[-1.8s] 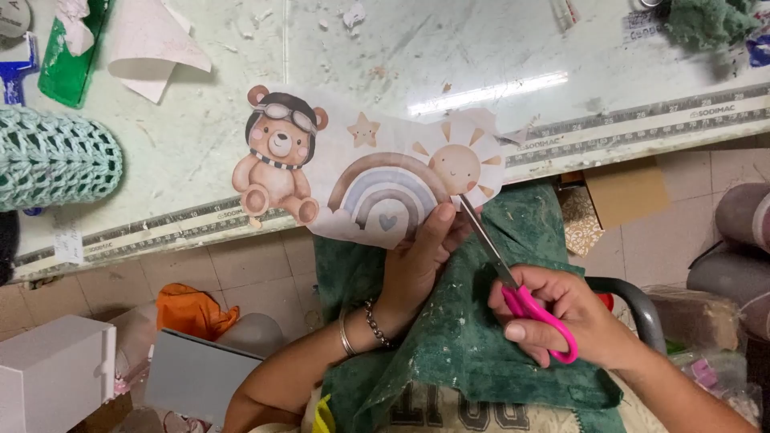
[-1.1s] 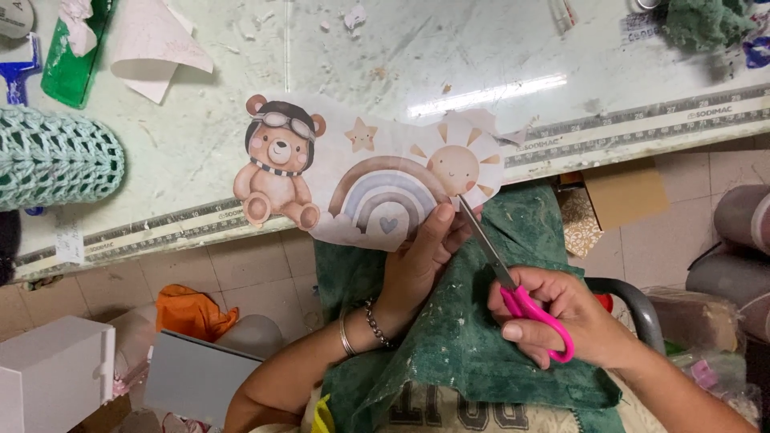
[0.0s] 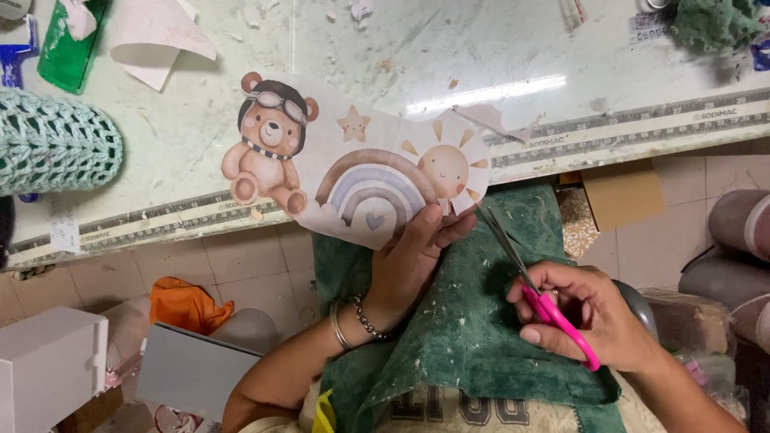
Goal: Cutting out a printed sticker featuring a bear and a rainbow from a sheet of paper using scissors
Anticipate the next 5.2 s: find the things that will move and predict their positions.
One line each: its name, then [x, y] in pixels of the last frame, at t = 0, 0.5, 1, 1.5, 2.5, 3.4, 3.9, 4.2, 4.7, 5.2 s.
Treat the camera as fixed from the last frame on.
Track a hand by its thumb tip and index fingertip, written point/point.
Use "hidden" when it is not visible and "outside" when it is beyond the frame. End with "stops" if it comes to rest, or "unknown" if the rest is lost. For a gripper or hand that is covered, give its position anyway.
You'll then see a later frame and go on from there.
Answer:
printed bear and rainbow sticker sheet: [359, 167] [356, 169] [354, 172] [352, 173] [353, 172] [353, 172] [355, 172] [354, 170] [353, 180] [363, 206]
pink-handled scissors: [532, 289] [515, 280] [513, 281] [512, 280] [511, 279] [512, 280] [512, 281] [511, 279] [553, 266] [594, 179]
left hand: [437, 215]/[450, 192] [437, 213]/[455, 194] [437, 221]/[458, 206] [434, 224]/[456, 208] [434, 225]/[456, 207] [435, 227]/[457, 211] [434, 227]/[460, 213] [436, 228]/[455, 211] [430, 229]/[448, 206] [440, 251]/[464, 227]
right hand: [522, 339]/[514, 306] [505, 327]/[496, 294] [505, 327]/[493, 297] [503, 329]/[492, 299] [500, 327]/[492, 298] [499, 326]/[492, 301] [499, 327]/[492, 302] [499, 326]/[491, 301] [536, 319]/[537, 287] [496, 222]/[546, 182]

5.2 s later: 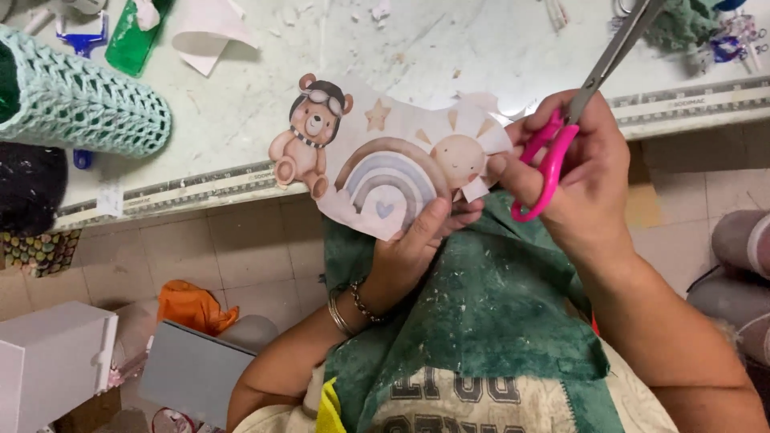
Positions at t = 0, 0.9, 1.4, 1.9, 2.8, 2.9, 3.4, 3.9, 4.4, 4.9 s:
printed bear and rainbow sticker sheet: [380, 159] [476, 223] [493, 208] [482, 201] [482, 200] [483, 200] [490, 209] [492, 208] [509, 195] [515, 198]
pink-handled scissors: [570, 120] [616, 119] [539, 220] [531, 242] [542, 238] [541, 238] [543, 244] [544, 243] [542, 251] [549, 262]
left hand: [444, 205]/[466, 187] [493, 221]/[495, 184] [501, 179]/[488, 177] [491, 158]/[477, 161] [497, 149]/[480, 154] [492, 151]/[478, 153] [506, 167]/[489, 167] [508, 169]/[494, 165] [521, 149]/[497, 154] [527, 160]/[515, 133]
right hand: [492, 163]/[532, 127] [537, 194]/[568, 133] [521, 263]/[513, 213] [499, 268]/[488, 217] [503, 266]/[501, 229] [502, 262]/[506, 233] [510, 263]/[519, 242] [509, 266]/[513, 242] [495, 271]/[498, 234] [492, 262]/[497, 232]

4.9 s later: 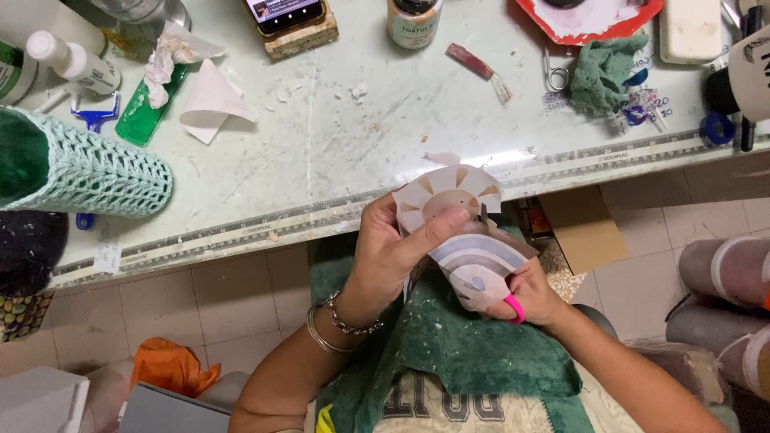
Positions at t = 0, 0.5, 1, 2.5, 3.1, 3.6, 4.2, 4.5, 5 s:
right hand: [461, 300]/[463, 272] [465, 307]/[467, 272] [466, 308]/[467, 266] [482, 304]/[475, 252] [480, 297]/[473, 243] [472, 294]/[467, 248] [462, 297]/[459, 252] [467, 299]/[465, 267] [475, 303]/[484, 275]

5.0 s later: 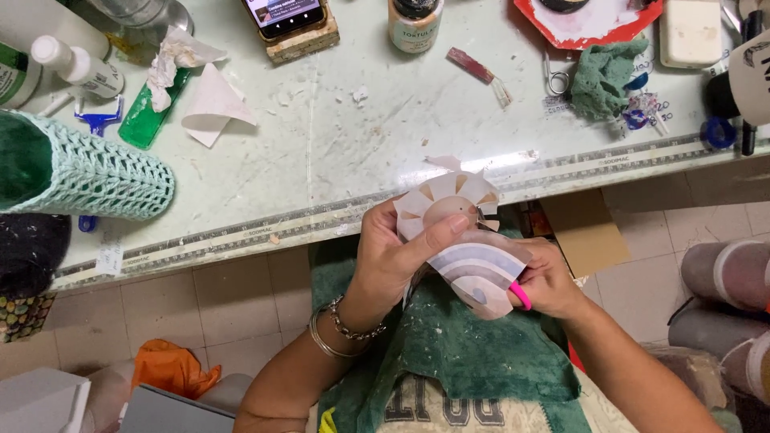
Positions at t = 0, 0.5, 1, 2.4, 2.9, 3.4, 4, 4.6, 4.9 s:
printed bear and rainbow sticker sheet: [466, 249] [465, 250] [463, 249] [463, 249] [459, 247] [465, 252] [472, 260] stops
pink-handled scissors: [514, 286] [514, 286] [512, 287] [511, 287] [509, 284] [558, 196] [539, 187] [549, 185] [549, 187]
left hand: [465, 222]/[457, 208] [465, 221]/[457, 206] [466, 217]/[459, 204] [464, 219]/[455, 207] [461, 217]/[453, 203] [472, 225]/[466, 208] [484, 235]/[478, 218] [482, 220]/[477, 219] [479, 220]/[475, 218]
right hand: [475, 305]/[483, 277] [473, 297]/[472, 270] [468, 300]/[471, 272] [471, 299]/[473, 270] [467, 303]/[465, 269] [513, 226]/[530, 195] [491, 224]/[511, 194] [498, 214]/[516, 188] [497, 215]/[519, 190]

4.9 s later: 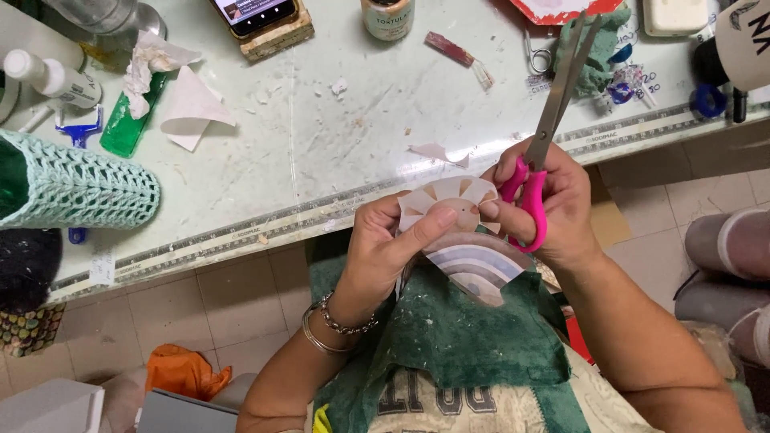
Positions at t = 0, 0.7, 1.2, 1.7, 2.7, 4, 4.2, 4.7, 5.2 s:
printed bear and rainbow sticker sheet: [462, 247] [464, 246] [419, 247] [387, 243] [356, 179] [360, 169] stops
pink-handled scissors: [532, 168] [537, 166] [550, 190] [530, 158] [509, 221] [482, 278] stops
left hand: [457, 206]/[454, 205] [459, 204]/[455, 209] [428, 206]/[439, 203] [437, 218]/[428, 182] [424, 230]/[429, 228] [433, 218]/[441, 220] stops
right hand: [481, 200]/[502, 173] [479, 200]/[503, 170] [515, 234]/[523, 193] [465, 207]/[498, 171] [476, 249]/[483, 226] [472, 311]/[468, 292] stops

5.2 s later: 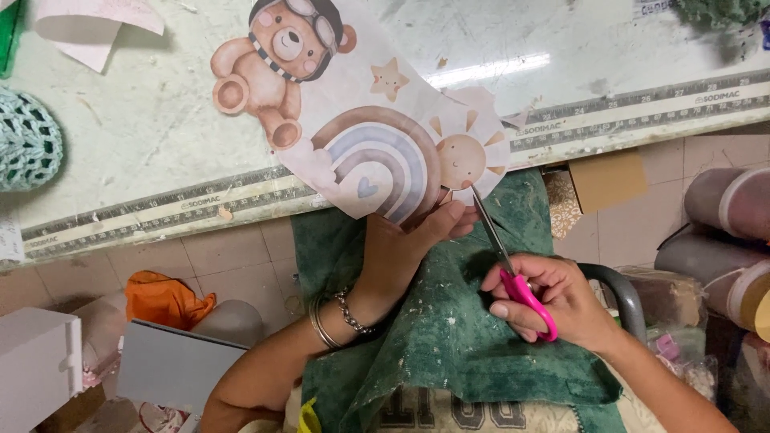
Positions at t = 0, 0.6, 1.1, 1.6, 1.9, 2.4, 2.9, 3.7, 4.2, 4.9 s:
pink-handled scissors: [509, 273] [511, 272] [509, 271] [507, 272] [507, 273] [504, 275] [503, 276] [503, 278] [504, 276] [527, 271]
left hand: [463, 204]/[471, 201] [458, 205]/[465, 202] [467, 209]/[467, 203] [462, 205]/[469, 201] [463, 202]/[467, 196] [455, 205]/[463, 197] [447, 207]/[458, 193] [445, 206]/[455, 194] [445, 208]/[456, 202] [454, 214]/[455, 201]
right hand: [492, 314]/[490, 293] [492, 314]/[490, 293] [492, 314]/[490, 295] [492, 313]/[488, 294] [492, 313]/[488, 294] [492, 315]/[485, 295] [492, 318]/[488, 299] [492, 320]/[487, 300] [494, 317]/[489, 298] [517, 313]/[503, 283]

